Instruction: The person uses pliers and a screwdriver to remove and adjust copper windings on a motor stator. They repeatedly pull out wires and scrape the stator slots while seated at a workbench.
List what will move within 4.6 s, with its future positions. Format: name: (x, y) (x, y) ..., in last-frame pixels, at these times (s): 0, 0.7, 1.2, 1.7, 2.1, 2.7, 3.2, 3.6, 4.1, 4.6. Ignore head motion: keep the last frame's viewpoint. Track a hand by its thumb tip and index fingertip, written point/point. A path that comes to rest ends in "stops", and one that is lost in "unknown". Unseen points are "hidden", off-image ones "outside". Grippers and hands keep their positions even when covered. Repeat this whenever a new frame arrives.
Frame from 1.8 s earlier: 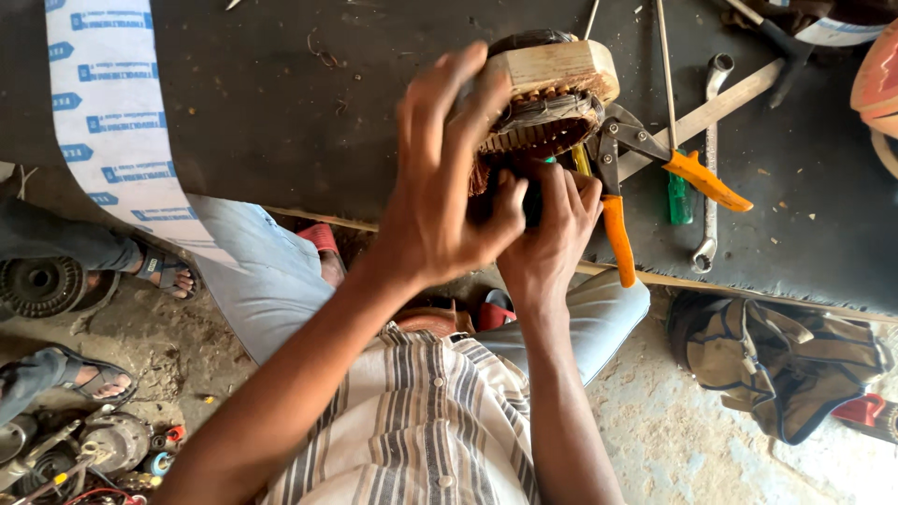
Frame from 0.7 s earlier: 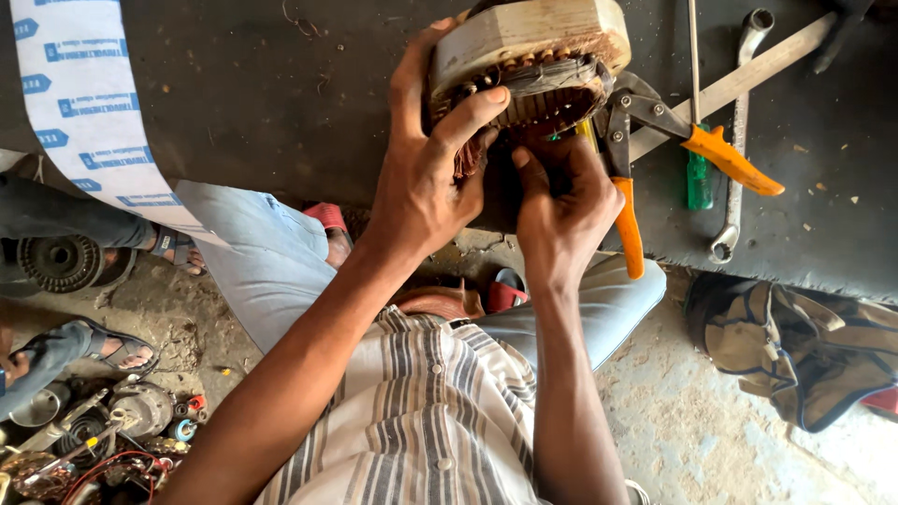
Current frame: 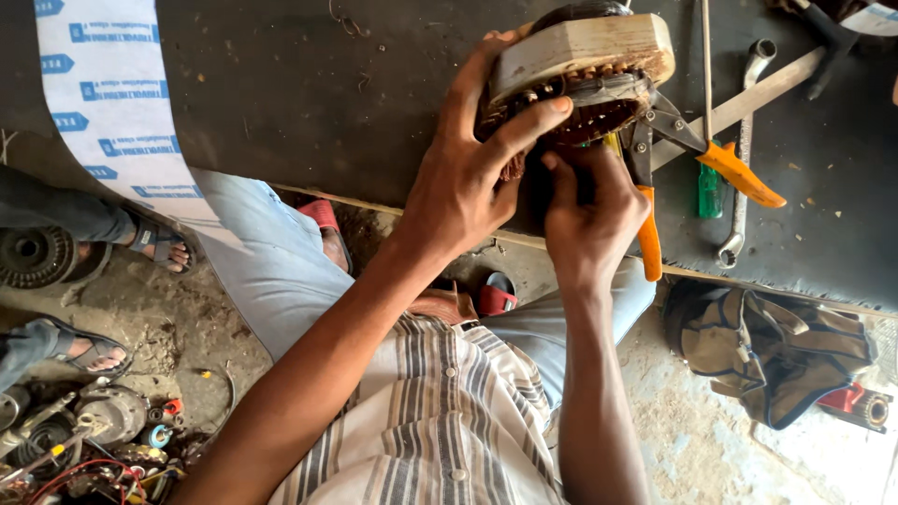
motor stator with copper windings: (578, 77) (581, 69) (592, 59) (586, 49) (586, 47) (588, 37) (591, 43) (589, 42) (586, 44) (581, 42)
left hand: (520, 164)/(550, 118) (522, 147)/(573, 89) (533, 137)/(578, 68) (533, 142)/(569, 43) (535, 140)/(570, 47) (537, 141)/(572, 42) (544, 140)/(578, 53) (534, 139)/(569, 45) (541, 136)/(570, 47) (544, 136)/(567, 42)
right hand: (559, 157)/(562, 152) (570, 139)/(585, 131) (553, 163)/(559, 126) (568, 155)/(560, 135) (602, 127)/(613, 129) (558, 148)/(568, 121) (594, 125)/(602, 124) (570, 145)/(576, 127) (581, 133)/(623, 127) (569, 141)/(555, 121)

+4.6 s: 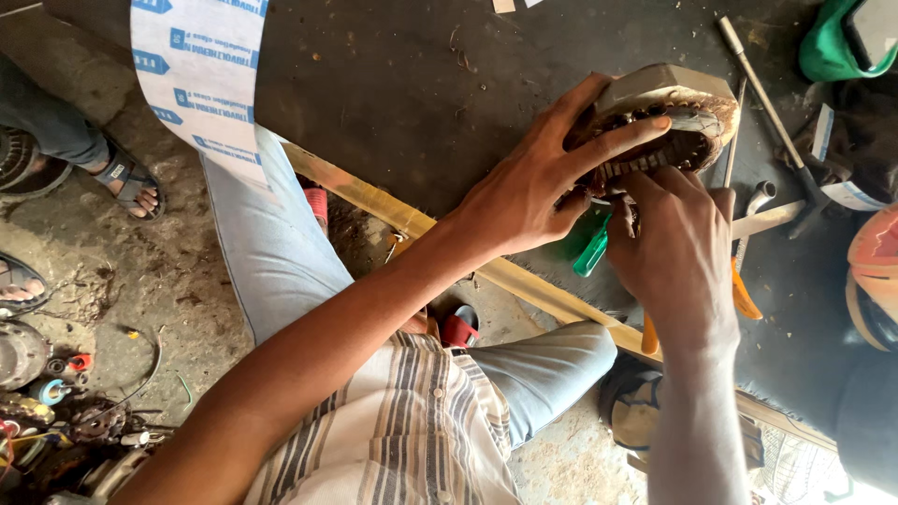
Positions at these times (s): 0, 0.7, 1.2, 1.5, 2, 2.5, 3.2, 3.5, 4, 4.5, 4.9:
motor stator with copper windings: (658, 129) (652, 127) (665, 134) (664, 155) (668, 150) (669, 153) (655, 156) (649, 155) stops
left hand: (590, 195)/(656, 126) (587, 190)/(652, 123) (591, 198)/(655, 139) (582, 199)/(658, 167) (582, 200)/(657, 166) (588, 197)/(650, 170) (576, 202)/(638, 178) (585, 198)/(639, 173) (584, 201)/(635, 180) (583, 194)/(638, 167) (574, 202)/(642, 170)
right hand: (620, 206)/(612, 186) (616, 214)/(621, 184) (613, 215)/(619, 209) (612, 224)/(623, 215) (625, 192)/(653, 177) (634, 234)/(671, 221) (599, 253)/(599, 248) (624, 268)/(628, 261) (571, 249)/(614, 242) (592, 248)/(610, 256) (608, 233)/(626, 234)

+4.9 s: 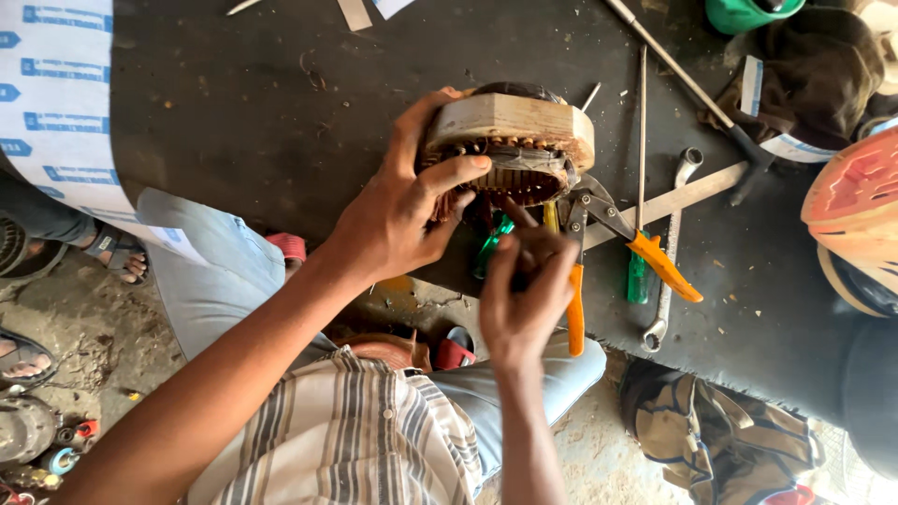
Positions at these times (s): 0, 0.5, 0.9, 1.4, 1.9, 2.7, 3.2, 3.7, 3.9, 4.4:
small yellow screwdriver: (550, 217) (547, 217) (544, 217) (541, 216) (524, 259) (513, 246) (498, 251) stops
left hand: (462, 202)/(483, 158) (462, 194)/(479, 154) (460, 201)/(479, 159) (461, 195)/(482, 155) (472, 191)/(483, 158) stops
right hand: (505, 228)/(525, 225) (498, 200)/(512, 171) (490, 200)/(510, 185) (534, 227)/(563, 201) (520, 291)/(544, 265) (522, 267)/(523, 236) (487, 251)/(504, 237) (492, 246)/(507, 235) (485, 246)/(510, 230) (494, 244)/(507, 235)

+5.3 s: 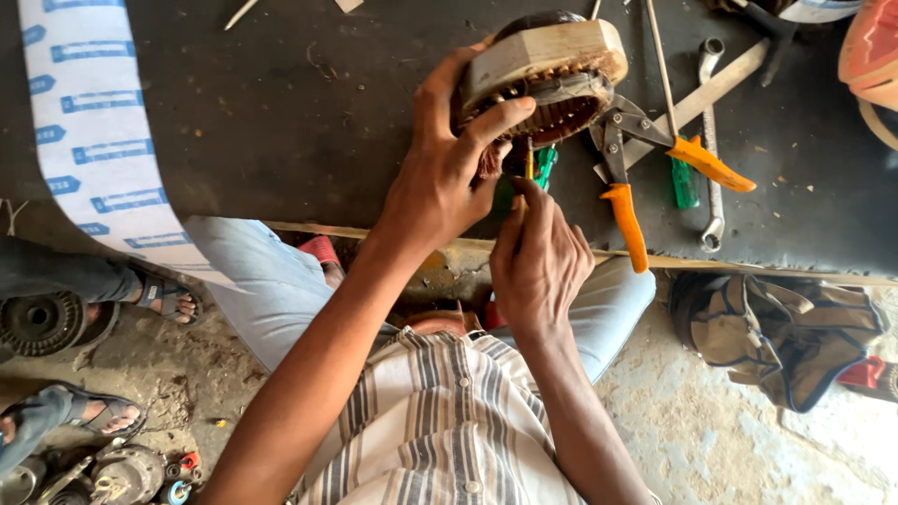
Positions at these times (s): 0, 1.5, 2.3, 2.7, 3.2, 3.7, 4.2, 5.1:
small yellow screwdriver: (526, 185) (589, 168) (607, 168) (550, 195) (552, 206) (555, 203) (542, 177) (554, 175)
left hand: (501, 157)/(522, 110) (500, 145)/(511, 78) (503, 146)/(517, 85) (502, 156)/(529, 99) (504, 152)/(531, 99) (504, 152)/(527, 102) stops
right hand: (520, 200)/(520, 182) (592, 172)/(589, 155) (593, 164)/(599, 154) (548, 180)/(541, 160) (551, 183)/(550, 157) (556, 172)/(553, 148) (544, 153)/(547, 143) (539, 155)/(542, 143)

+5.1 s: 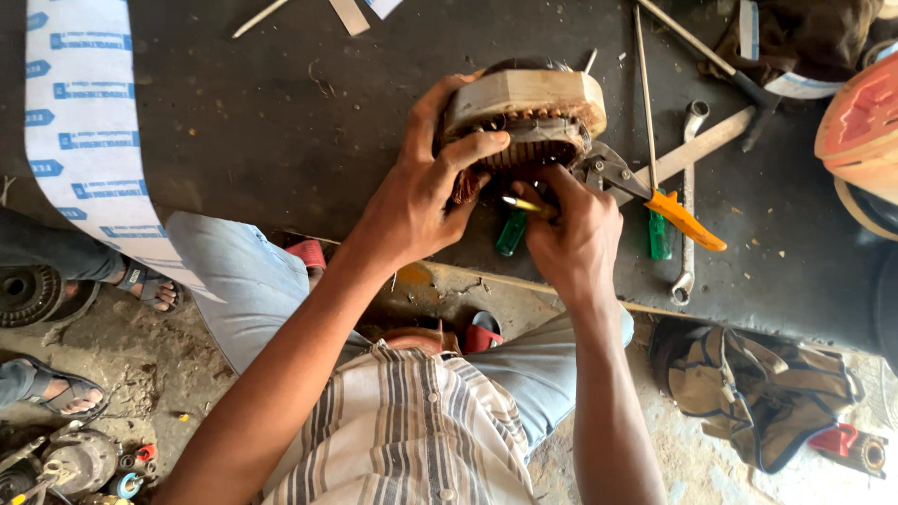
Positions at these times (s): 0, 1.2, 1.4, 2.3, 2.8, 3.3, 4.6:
motor stator with copper windings: (523, 116) (529, 126) (525, 122) (528, 120) (540, 132) (532, 127) (531, 130)
small yellow screwdriver: (535, 208) (511, 222) (525, 221) (504, 191) (628, 249) (617, 134) (617, 134)
orange-handled cutting pliers: (615, 178) (615, 178) (615, 178) (615, 178) (615, 178) (615, 178) (538, 313)
left hand: (476, 188)/(502, 139) (475, 192)/(508, 144) (479, 185)/(506, 140) (483, 184)/(505, 137) (510, 193)/(521, 176) (510, 217)/(513, 208) (506, 227)/(519, 211)
right hand: (520, 187)/(525, 176) (512, 205)/(531, 215) (524, 213)/(543, 203) (532, 167)/(546, 171) (623, 242)/(648, 226) (564, 244)/(680, 182) (518, 365)/(532, 339)

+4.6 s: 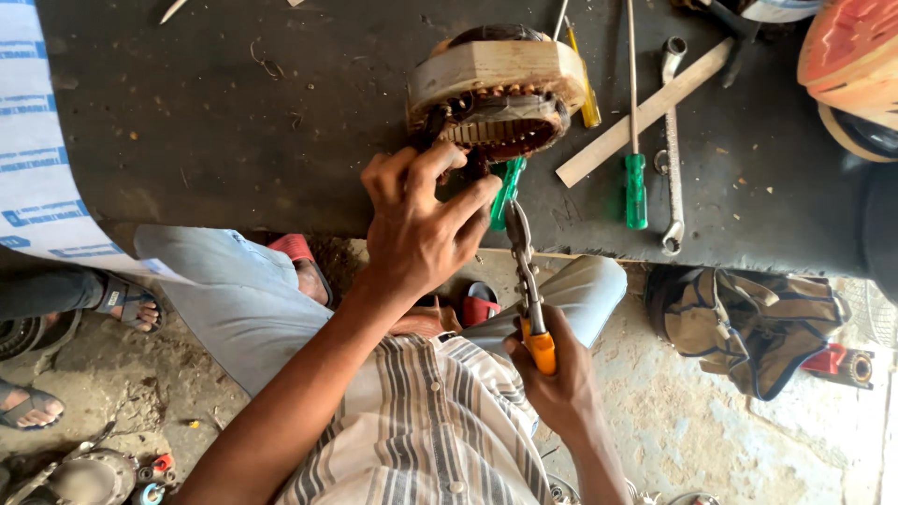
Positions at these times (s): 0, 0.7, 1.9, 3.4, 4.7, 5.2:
motor stator with copper windings: (497, 93) (501, 99) (500, 101) (491, 82) (509, 81) (509, 77)
orange-handled cutting pliers: (529, 288) (542, 272) (529, 276) (577, 249) (596, 133) (596, 133)
left hand: (484, 203)/(495, 184) (497, 210)/(496, 189) (485, 204)/(488, 174) (546, 204)/(555, 160) (451, 174)/(459, 146) (448, 168)/(452, 144)
right hand: (515, 343)/(527, 314) (521, 320)/(546, 288) (513, 324)/(539, 294) (550, 293)/(591, 266) (468, 201)/(511, 148) (497, 160)/(500, 153)

